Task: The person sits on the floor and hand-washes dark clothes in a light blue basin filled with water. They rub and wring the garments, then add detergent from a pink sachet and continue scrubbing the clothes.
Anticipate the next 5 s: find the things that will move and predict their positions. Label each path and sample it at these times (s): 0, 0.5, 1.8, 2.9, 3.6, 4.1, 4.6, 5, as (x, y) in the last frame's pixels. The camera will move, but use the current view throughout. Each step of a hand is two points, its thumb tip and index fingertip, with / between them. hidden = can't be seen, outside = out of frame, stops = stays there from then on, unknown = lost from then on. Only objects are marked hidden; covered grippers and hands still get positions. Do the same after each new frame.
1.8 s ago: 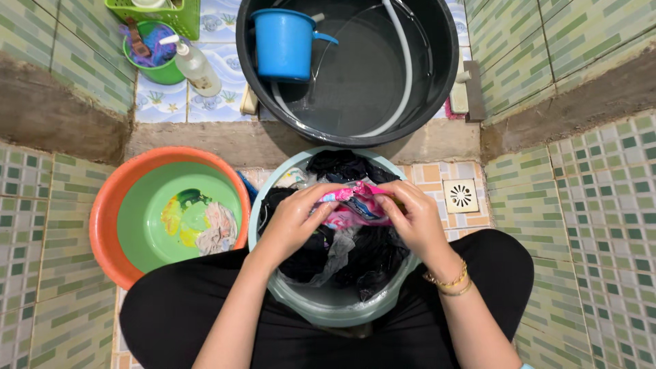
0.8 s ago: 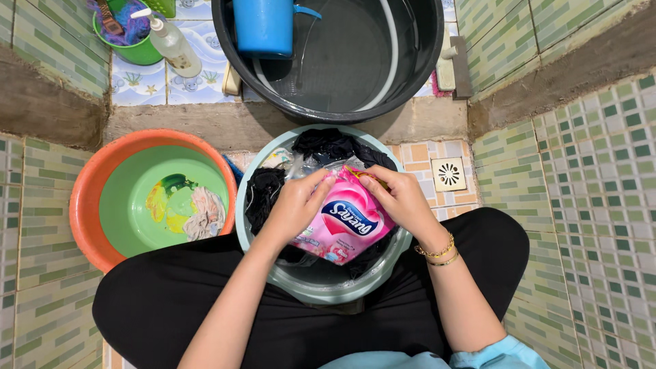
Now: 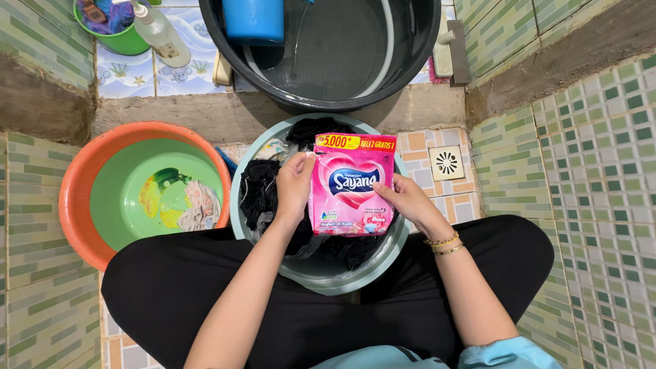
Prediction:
pink detergent sachet: (353, 186) (377, 174) (364, 148) (376, 145) (368, 146) (344, 173) (353, 169) (350, 172)
left hand: (312, 155)/(320, 158) (313, 188)/(307, 166) (323, 156)/(289, 133) (338, 155)/(345, 154) (327, 153)/(333, 152) (320, 155)/(323, 150) (290, 159)/(302, 163) (295, 162)/(303, 161)
right hand: (376, 186)/(370, 186) (398, 175)/(399, 174) (392, 162)/(395, 144) (407, 148)/(412, 140) (391, 152)/(396, 145) (349, 176)/(354, 149) (364, 158)/(364, 154) (362, 162)/(359, 158)

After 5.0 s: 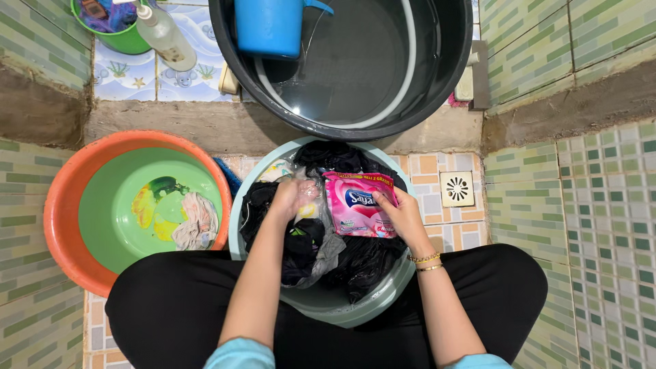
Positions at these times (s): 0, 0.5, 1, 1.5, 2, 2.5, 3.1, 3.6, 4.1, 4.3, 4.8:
pink detergent sachet: (361, 203) (366, 205) (370, 217) (372, 216) (371, 218) (361, 211) (357, 213) (350, 208) stops
left hand: (301, 180)/(309, 180) (333, 188)/(338, 184) (339, 198)/(332, 185) (347, 220)/(351, 206) (349, 226)/(348, 220) (329, 214)/(340, 204) (342, 218)/(345, 201) (303, 174)/(314, 171) (296, 178)/(307, 185) (299, 177)/(312, 181) (333, 175)/(331, 187)
right hand: (375, 195)/(372, 189) (373, 189)/(404, 161) (367, 190)/(373, 190) (371, 188)/(376, 188) (368, 192)/(372, 190) (366, 213)/(355, 199) (349, 213)/(351, 206) (347, 209)/(350, 206) (349, 204)/(353, 203) (348, 203)/(351, 201) (345, 202)/(350, 196)

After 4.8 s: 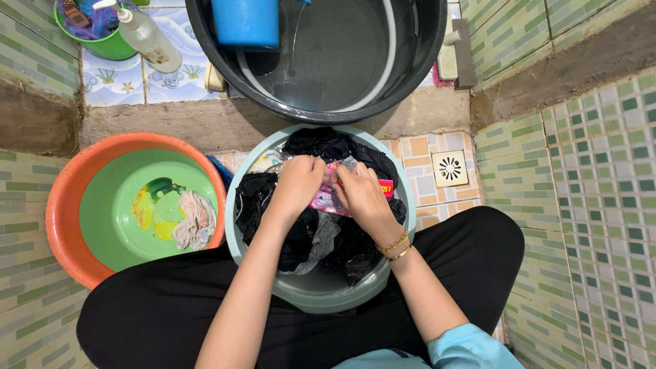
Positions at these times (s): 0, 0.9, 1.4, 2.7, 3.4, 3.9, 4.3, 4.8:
left hand: (319, 159)/(320, 172) (290, 170)/(302, 175) (310, 153)/(326, 168) (294, 157)/(312, 167) (315, 151)/(323, 163) (287, 171)/(300, 177) (293, 146)/(309, 157) (320, 152)/(326, 163)

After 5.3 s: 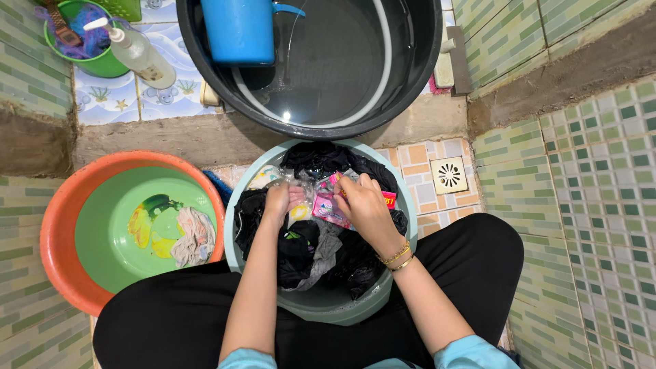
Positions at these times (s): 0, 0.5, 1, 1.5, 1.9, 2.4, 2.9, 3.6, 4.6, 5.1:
pink detergent sachet: (337, 202) (337, 201) (341, 200) (335, 177) (360, 161) (342, 163) (353, 165) (350, 165) (344, 190) (324, 181)
left hand: (286, 182)/(301, 189) (303, 159)/(320, 173) (318, 197)/(323, 171) (311, 171)/(315, 163) (309, 189)/(303, 169) (316, 197)/(313, 177) (323, 204)/(319, 175) (325, 203)/(321, 193) (311, 185)/(309, 196) (280, 176)/(293, 177)
right hand: (336, 197)/(339, 190) (336, 196)/(339, 190) (342, 193)/(345, 181) (359, 186)/(367, 153) (389, 171)/(381, 153) (352, 205)/(348, 187) (348, 201)/(346, 198) (354, 196)/(351, 183) (369, 188)/(364, 175) (345, 210)/(341, 195)

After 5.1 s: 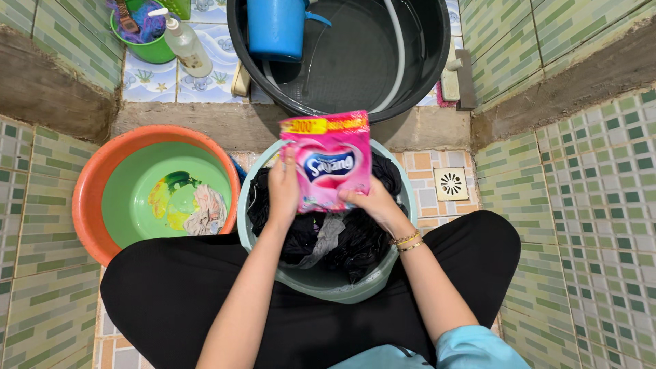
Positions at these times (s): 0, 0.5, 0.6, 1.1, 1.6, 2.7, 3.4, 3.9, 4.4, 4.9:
pink detergent sachet: (329, 162) (345, 145) (350, 147) (373, 137) (387, 157) (376, 175) (383, 167) (360, 168) (396, 172) (431, 176)
left hand: (290, 152)/(302, 157) (332, 178)/(332, 177) (326, 173)/(329, 172) (348, 161)/(345, 154) (345, 149)/(344, 143) (320, 195)/(322, 187) (342, 168)/(347, 155) (322, 164)/(322, 167) (369, 150)/(369, 143) (421, 169)/(422, 164)
right hand: (346, 190)/(343, 178) (359, 176)/(358, 162) (352, 181)/(351, 167) (384, 167)/(369, 161) (425, 174)/(423, 170) (424, 180)/(429, 169) (440, 187)/(439, 176) (408, 182)/(409, 175) (434, 181)/(442, 162) (473, 178)/(482, 166)

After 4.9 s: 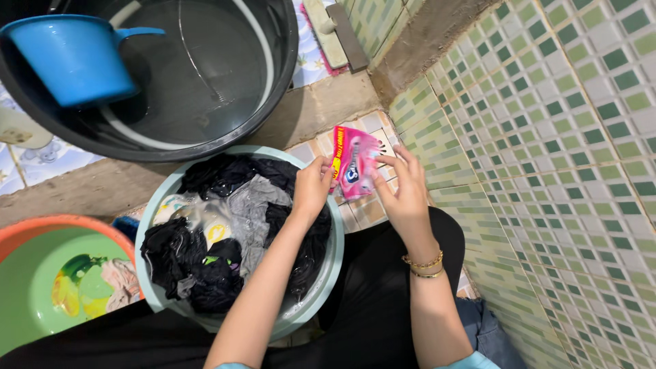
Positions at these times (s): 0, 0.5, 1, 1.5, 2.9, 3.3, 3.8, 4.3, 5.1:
pink detergent sachet: (355, 162) (342, 143) stops
gray garment: (252, 213) (252, 213) (249, 238) (225, 266) (224, 253) (231, 261) (227, 254) (216, 260) (222, 266)
left hand: (332, 170)/(332, 164) (250, 196)/(255, 187) (197, 245)/(199, 238) (215, 261)/(195, 238) (249, 253)/(243, 223) (219, 222)/(227, 216) (238, 242)/(222, 221) (221, 233)/(215, 236) (217, 237)/(227, 235)
right hand: (374, 176)/(379, 159) (296, 195)/(296, 187) (265, 225)/(261, 192) (220, 241)/(236, 233) (264, 200)/(257, 178) (269, 240)/(261, 210) (261, 218)/(248, 205) (261, 214)/(261, 194) (243, 231)/(248, 232)

